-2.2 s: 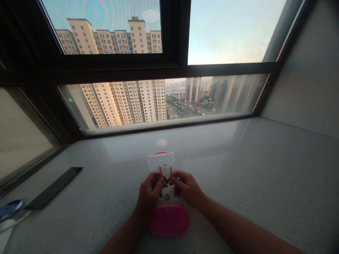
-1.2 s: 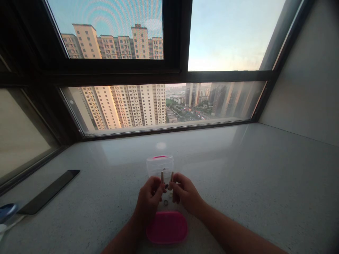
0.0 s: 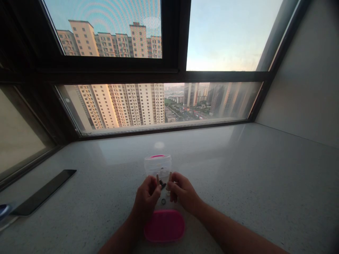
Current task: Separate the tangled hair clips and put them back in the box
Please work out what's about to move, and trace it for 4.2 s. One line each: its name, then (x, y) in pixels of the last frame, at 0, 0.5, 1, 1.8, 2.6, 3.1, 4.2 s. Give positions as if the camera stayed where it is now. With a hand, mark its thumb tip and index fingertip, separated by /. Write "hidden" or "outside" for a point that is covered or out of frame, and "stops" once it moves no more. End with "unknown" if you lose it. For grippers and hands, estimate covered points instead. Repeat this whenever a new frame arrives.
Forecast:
left hand: (160, 186)/(158, 190) (160, 186)/(157, 190) (161, 185)/(161, 188) (162, 184)/(163, 186) stops
right hand: (168, 183)/(171, 186) (169, 183)/(171, 185) (168, 181)/(166, 181) (168, 182)/(168, 184) (170, 178)/(170, 181) (169, 181)/(170, 179) (168, 182)/(165, 181)

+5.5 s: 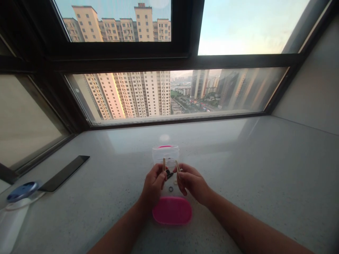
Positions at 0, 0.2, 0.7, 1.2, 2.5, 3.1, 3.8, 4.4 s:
left hand: (166, 171)/(168, 171) (166, 170)/(168, 170) (166, 169)/(168, 169) (168, 168)/(169, 165) (168, 170)/(166, 160) (168, 171)/(166, 160) (170, 172)/(169, 161) (172, 174)/(169, 161)
right hand: (180, 173)/(176, 171) (178, 174)/(174, 172) (173, 175)/(170, 174) (173, 179)/(169, 164) stops

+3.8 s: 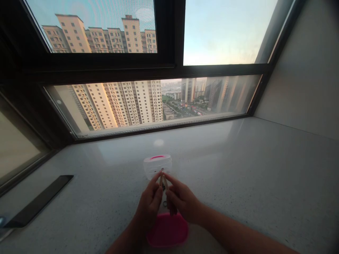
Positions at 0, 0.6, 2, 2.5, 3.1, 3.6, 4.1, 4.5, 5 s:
left hand: (162, 187)/(161, 173) (164, 188)/(161, 174) (162, 186)/(159, 172) (162, 186)/(159, 172) (161, 186)/(158, 171) (161, 187)/(158, 171) (163, 187)/(162, 177) (163, 187)/(162, 184) (163, 186)/(163, 186)
right hand: (167, 192)/(162, 173) (166, 193)/(161, 175) (167, 190)/(164, 173) (167, 191)/(164, 173) (167, 191)/(164, 174) (167, 192)/(166, 171) (166, 191)/(161, 182) (166, 189)/(163, 189) (166, 188)/(162, 191)

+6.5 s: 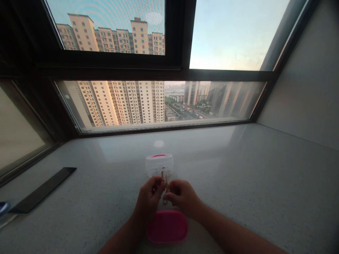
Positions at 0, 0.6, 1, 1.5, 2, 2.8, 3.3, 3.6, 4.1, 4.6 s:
long tan hair clip: (167, 185) (167, 184) (167, 183) (167, 181) (170, 176) (169, 176) (169, 176) (170, 177) (167, 178) (167, 190)
right hand: (163, 196)/(172, 196) (164, 196)/(170, 196) (164, 194)/(169, 195) (166, 190)/(165, 193) (170, 184)/(168, 191) (172, 181)/(170, 190) (172, 181)/(172, 191) (169, 185)/(171, 191) (168, 187)/(167, 193) (163, 201)/(170, 210)

